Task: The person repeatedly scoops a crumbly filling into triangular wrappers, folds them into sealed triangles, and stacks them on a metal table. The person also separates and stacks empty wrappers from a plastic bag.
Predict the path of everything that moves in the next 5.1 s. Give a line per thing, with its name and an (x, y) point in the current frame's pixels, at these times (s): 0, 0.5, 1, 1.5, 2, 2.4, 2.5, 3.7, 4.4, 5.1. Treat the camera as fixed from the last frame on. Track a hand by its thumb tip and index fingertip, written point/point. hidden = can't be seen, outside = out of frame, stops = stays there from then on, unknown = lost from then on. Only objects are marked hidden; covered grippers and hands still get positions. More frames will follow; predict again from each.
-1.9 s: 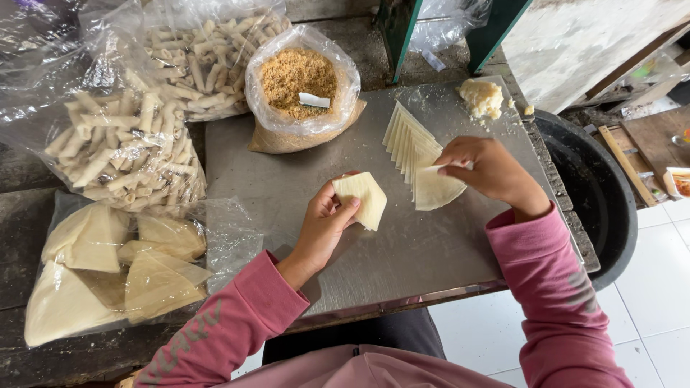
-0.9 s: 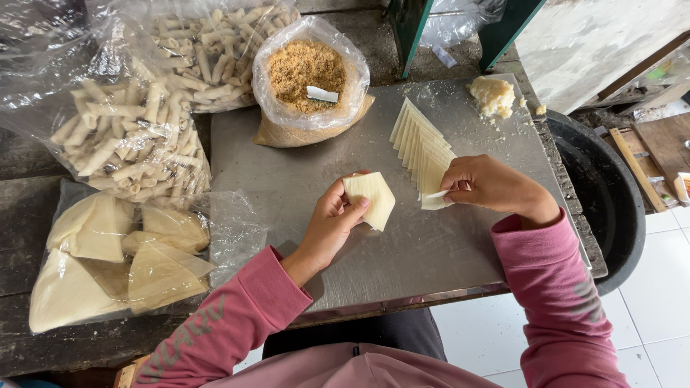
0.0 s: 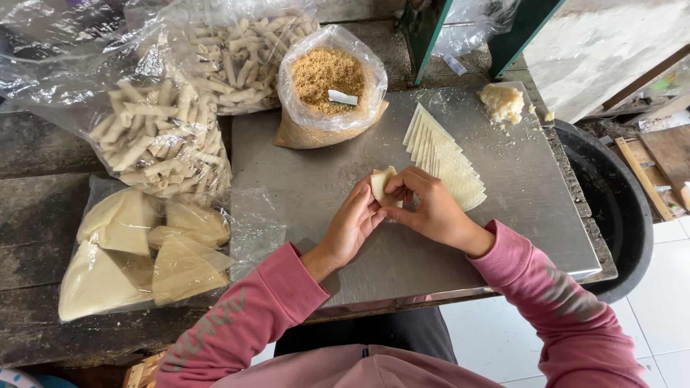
small stack of triangular wrappers: (384, 186) (374, 201) (378, 195) (380, 196) (392, 194) (383, 192) (382, 193) (391, 196) (394, 203) (388, 219)
thin triangular wrapper: hidden (399, 200) (475, 172) (463, 195) (469, 189) (469, 189) (469, 189) hidden hidden hidden
thin triangular wrapper: hidden hidden hidden hidden hidden hidden (401, 187) (462, 199) (473, 193) (473, 193)
left hand: (365, 188)/(384, 172) (383, 200)/(381, 178) (377, 192)/(373, 174) (380, 195)/(376, 175) (377, 199)/(386, 172) (380, 200)/(384, 173) (379, 199)/(384, 173) (382, 201)/(388, 174) (400, 212)/(400, 184) (400, 210)/(398, 195)
right hand: (385, 207)/(389, 193) (393, 205)/(391, 197) (460, 175)/(457, 169) (461, 201)/(457, 196) (421, 206)/(424, 189) (397, 201)/(398, 189) (405, 193)/(402, 185) (475, 218)/(463, 208) (417, 213)/(412, 204) (418, 219)/(412, 218)

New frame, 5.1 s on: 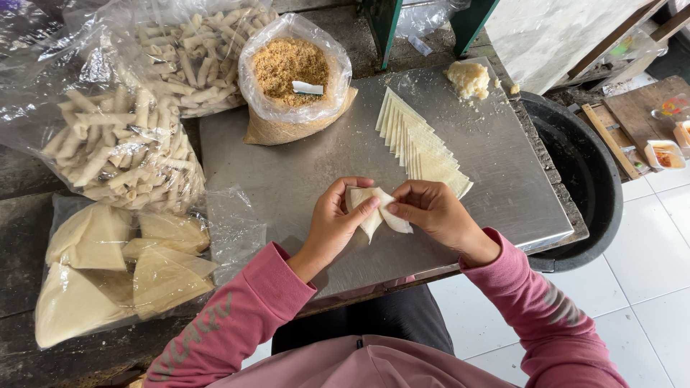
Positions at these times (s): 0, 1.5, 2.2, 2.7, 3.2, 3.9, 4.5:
thin triangular wrapper: (394, 213) (448, 181) hidden hidden hidden hidden hidden
thin triangular wrapper: hidden (395, 216) (444, 184) (446, 187) (450, 199) (450, 199) hidden
thin triangular wrapper: hidden hidden hidden hidden hidden (445, 170) (447, 204)
right hand: (394, 208)/(389, 207) (390, 211)/(387, 205) (463, 178)/(441, 179) (458, 199)/(439, 195) (412, 238)/(418, 200) (462, 164)/(445, 164) (458, 212)/(444, 202)

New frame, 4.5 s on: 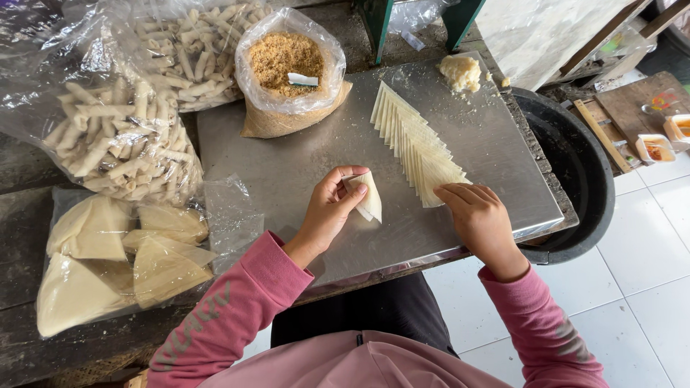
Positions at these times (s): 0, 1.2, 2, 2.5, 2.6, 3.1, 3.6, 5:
small stack of triangular wrappers: (367, 196) (376, 195) (371, 203) (372, 205) (376, 201) (368, 202) (370, 203) (385, 202)
thin triangular wrapper: hidden hidden (383, 204) (401, 200) (433, 162) (441, 184) (448, 185) (455, 190)
left hand: (365, 188)/(367, 173) (376, 197)/(381, 170) (385, 209)/(381, 183) (377, 198)/(378, 182) (373, 194)/(374, 178) (369, 191)/(370, 174) (370, 191)/(372, 175) (388, 199)/(392, 188)
right hand: (452, 199)/(439, 189) (388, 205)/(387, 184) (394, 203)/(385, 198) (411, 190)/(408, 184) (449, 160)/(445, 156) (462, 195)/(444, 187) (452, 212)/(441, 197) (471, 202)/(452, 191)

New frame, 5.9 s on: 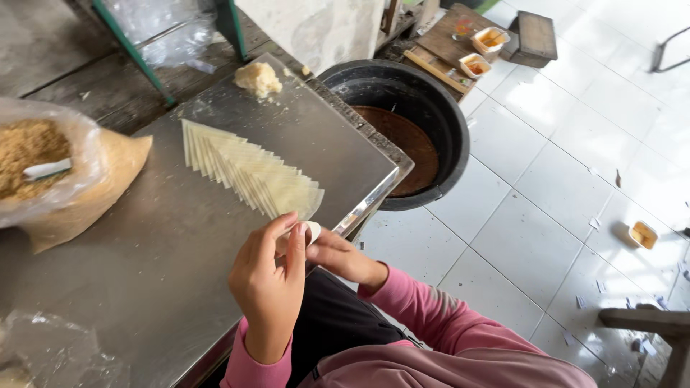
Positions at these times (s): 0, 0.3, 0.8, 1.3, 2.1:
small stack of triangular wrappers: (308, 232) (334, 238) (321, 238) (284, 206) (284, 202)
left hand: (297, 224)/(292, 214) (325, 229)/(320, 218) (299, 247)/(294, 240) (285, 218)/(268, 212) (285, 217)/(271, 214)
right hand: (313, 248)/(286, 233) (325, 252)/(308, 226) (321, 240)/(307, 228) (281, 193)/(285, 180) (284, 193)/(287, 181)

